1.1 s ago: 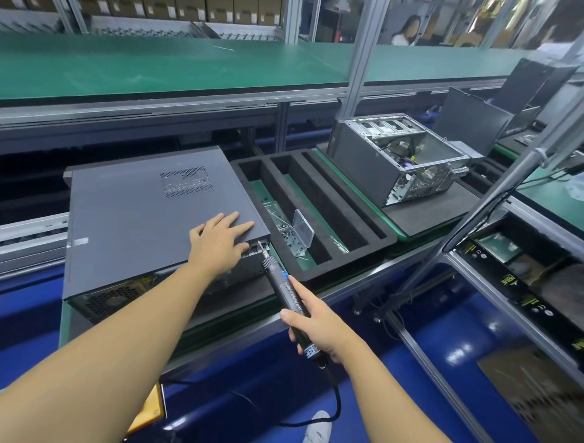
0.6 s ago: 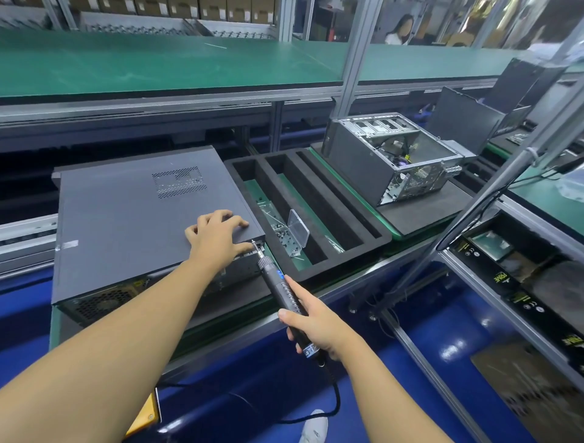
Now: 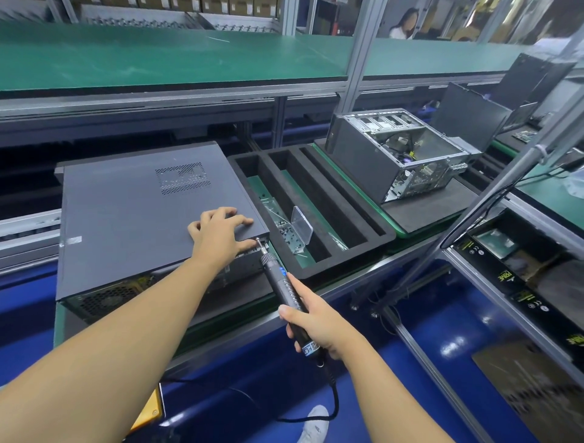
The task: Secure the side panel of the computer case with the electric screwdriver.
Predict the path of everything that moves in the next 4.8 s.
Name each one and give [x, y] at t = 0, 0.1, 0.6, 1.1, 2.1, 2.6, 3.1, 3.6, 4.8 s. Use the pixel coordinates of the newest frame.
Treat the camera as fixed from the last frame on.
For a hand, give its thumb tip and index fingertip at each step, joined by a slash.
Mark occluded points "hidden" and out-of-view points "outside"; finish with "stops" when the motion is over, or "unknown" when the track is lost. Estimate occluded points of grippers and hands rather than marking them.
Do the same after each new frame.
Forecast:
black corded electric screwdriver: [288, 300] [288, 299] [286, 296] [317, 268] [327, 213] [325, 212] [327, 210] [319, 204] [263, 266]
small metal screw: hidden hidden hidden hidden hidden hidden hidden [290, 173] [213, 204]
left hand: [256, 240]/[251, 222] [255, 241]/[251, 221] [255, 242]/[250, 222] [261, 208]/[270, 209] [269, 217]/[276, 219] [269, 219]/[275, 221] [272, 222]/[278, 225] [289, 175]/[289, 174] [213, 206]/[219, 204]
right hand: [279, 308]/[286, 269] [277, 307]/[284, 270] [274, 313]/[284, 266] [304, 285]/[309, 249] [320, 218]/[320, 203] [319, 218]/[317, 203] [320, 215]/[317, 201] [314, 211]/[309, 193] [255, 288]/[245, 244]

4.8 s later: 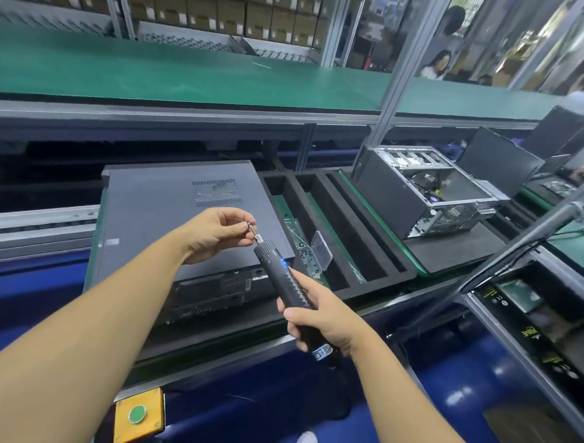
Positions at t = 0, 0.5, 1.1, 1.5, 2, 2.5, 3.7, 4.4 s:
black corded electric screwdriver: [290, 292] [236, 310] [188, 358] [187, 379] [185, 376] [181, 376] [176, 381] [167, 384]
small metal screw: [249, 225] [201, 228] [162, 273] [157, 297] [157, 294] [158, 294] [156, 296] hidden
left hand: [248, 227]/[254, 225] [202, 239]/[213, 238] [149, 290]/[150, 255] [150, 286]/[146, 255] [149, 286]/[145, 255] [149, 286]/[144, 255] [151, 288]/[145, 257] [141, 296]/[122, 258]
right hand: [281, 314]/[275, 268] [220, 335]/[225, 276] [169, 383]/[182, 319] [170, 409]/[180, 339] [167, 402]/[180, 333] [159, 399]/[177, 336] [149, 406]/[174, 334] [153, 398]/[161, 338]

